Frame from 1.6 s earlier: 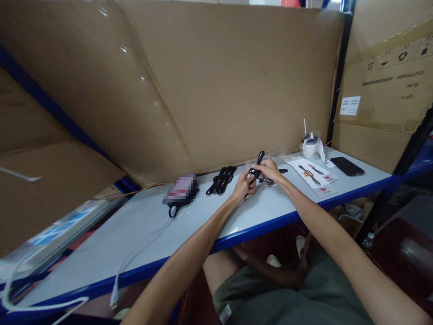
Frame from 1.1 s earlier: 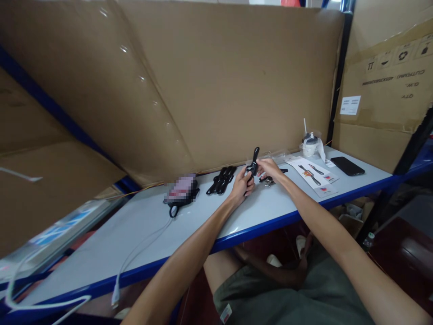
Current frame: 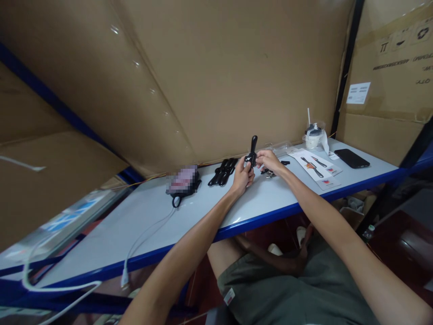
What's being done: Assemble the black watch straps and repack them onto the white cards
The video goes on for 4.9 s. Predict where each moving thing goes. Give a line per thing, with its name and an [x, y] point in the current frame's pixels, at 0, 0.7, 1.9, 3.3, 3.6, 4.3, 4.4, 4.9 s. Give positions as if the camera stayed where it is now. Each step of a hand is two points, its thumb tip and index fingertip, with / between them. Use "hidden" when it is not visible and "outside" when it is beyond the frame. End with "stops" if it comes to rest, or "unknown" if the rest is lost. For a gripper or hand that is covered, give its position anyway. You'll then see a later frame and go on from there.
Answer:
black watch strap: [251, 158] [249, 157] [243, 157] [248, 158] [249, 158] [252, 160] [249, 158] [239, 158]
right hand: [255, 161]/[255, 160] [249, 161]/[250, 160] [250, 157]/[251, 166] [253, 158]/[253, 160] [253, 159]/[254, 161] [253, 154]/[255, 161] [258, 149]/[256, 160] [240, 171]/[242, 171]

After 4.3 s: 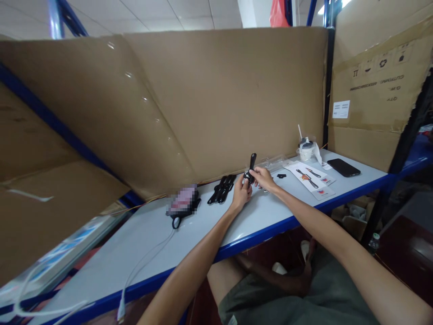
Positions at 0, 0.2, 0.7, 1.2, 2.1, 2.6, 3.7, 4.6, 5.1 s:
black watch strap: [250, 175] [246, 173] [236, 174] [273, 152] [305, 172] stops
black watch strap: [227, 188] [227, 188] [227, 188] [227, 188] [227, 188] hidden [249, 184] stops
left hand: [252, 176]/[251, 179] [248, 175]/[248, 177] [234, 172]/[235, 174] [251, 176]/[257, 180] [246, 187]/[251, 185] unknown
right hand: [250, 169]/[252, 176] [254, 165]/[253, 175] [237, 187]/[240, 186] [269, 162]/[277, 168] [306, 179]/[309, 182] [288, 195]/[289, 198] [278, 180]/[275, 181] [280, 174]/[281, 172] [278, 172]/[280, 172]

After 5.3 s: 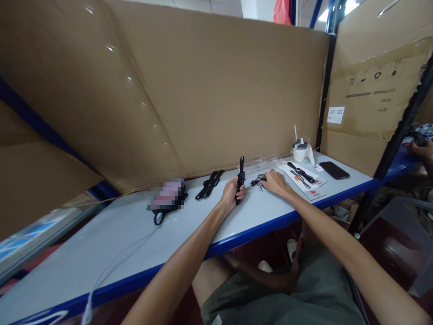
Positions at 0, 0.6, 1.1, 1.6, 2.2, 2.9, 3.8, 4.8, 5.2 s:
small square metal plate: [266, 185] [266, 185] [270, 184] [272, 185] [273, 190] [271, 193] [251, 173] stops
right hand: [261, 179]/[266, 179] [273, 174]/[272, 177] [273, 184]/[272, 183] [272, 185]/[274, 183] [272, 197]/[273, 196] [274, 194]/[270, 194] [251, 172]/[252, 172] stops

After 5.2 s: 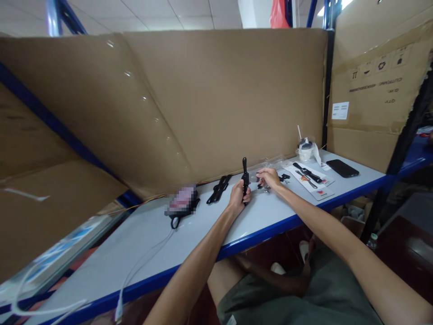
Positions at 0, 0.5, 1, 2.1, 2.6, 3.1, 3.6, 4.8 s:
small square metal plate: [256, 176] [250, 180] [251, 180] [248, 180] [248, 181] hidden hidden hidden
small black cover piece: [286, 177] [286, 177] [286, 177] [286, 174] [251, 174] [249, 179] [250, 178] [253, 180]
left hand: [246, 178]/[248, 183] [247, 177]/[250, 187] [253, 179]/[253, 185] [252, 181]/[248, 185] [250, 183]/[249, 184] [253, 181]/[251, 184] stops
right hand: [257, 175]/[257, 173] [254, 177]/[255, 177] [256, 177]/[256, 179] [286, 178]/[286, 175] [253, 174]/[256, 177] [249, 179]/[253, 182] [250, 171]/[255, 178] [272, 172]/[275, 178]

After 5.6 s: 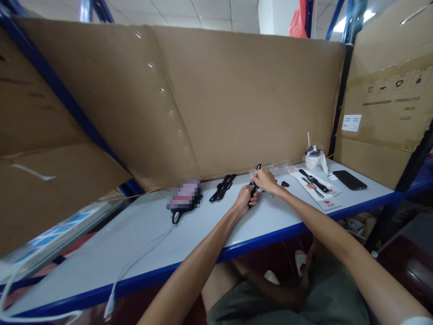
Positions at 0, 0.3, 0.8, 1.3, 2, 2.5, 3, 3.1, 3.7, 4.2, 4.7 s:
left hand: [258, 185]/[254, 188] [255, 184]/[252, 188] [255, 181]/[253, 189] [258, 185]/[258, 190] [258, 185]/[257, 191] [254, 185]/[260, 194] [254, 191]/[261, 198] [255, 190]/[262, 199] [254, 189]/[256, 197] [257, 188]/[258, 192] [255, 183]/[257, 191]
right hand: [252, 178]/[254, 181] [249, 180]/[251, 182] [252, 180]/[253, 180] [253, 182]/[255, 185] [252, 184]/[258, 188] stops

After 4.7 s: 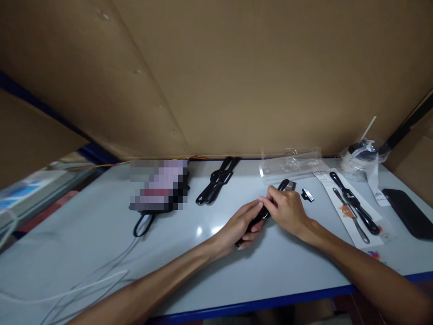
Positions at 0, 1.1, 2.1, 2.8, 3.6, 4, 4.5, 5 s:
left hand: [266, 202]/[268, 210] [263, 200]/[261, 213] [263, 199]/[260, 211] [263, 199]/[262, 210] [262, 200]/[266, 209] [264, 202]/[264, 211] [266, 209]/[265, 212] [266, 213]/[265, 213]
right hand: [261, 196]/[267, 203] [264, 200]/[270, 208] [266, 206]/[257, 199] [266, 203]/[259, 198] [268, 206]/[259, 197] [269, 205]/[259, 200] [267, 201]/[263, 207] [266, 201]/[264, 207]

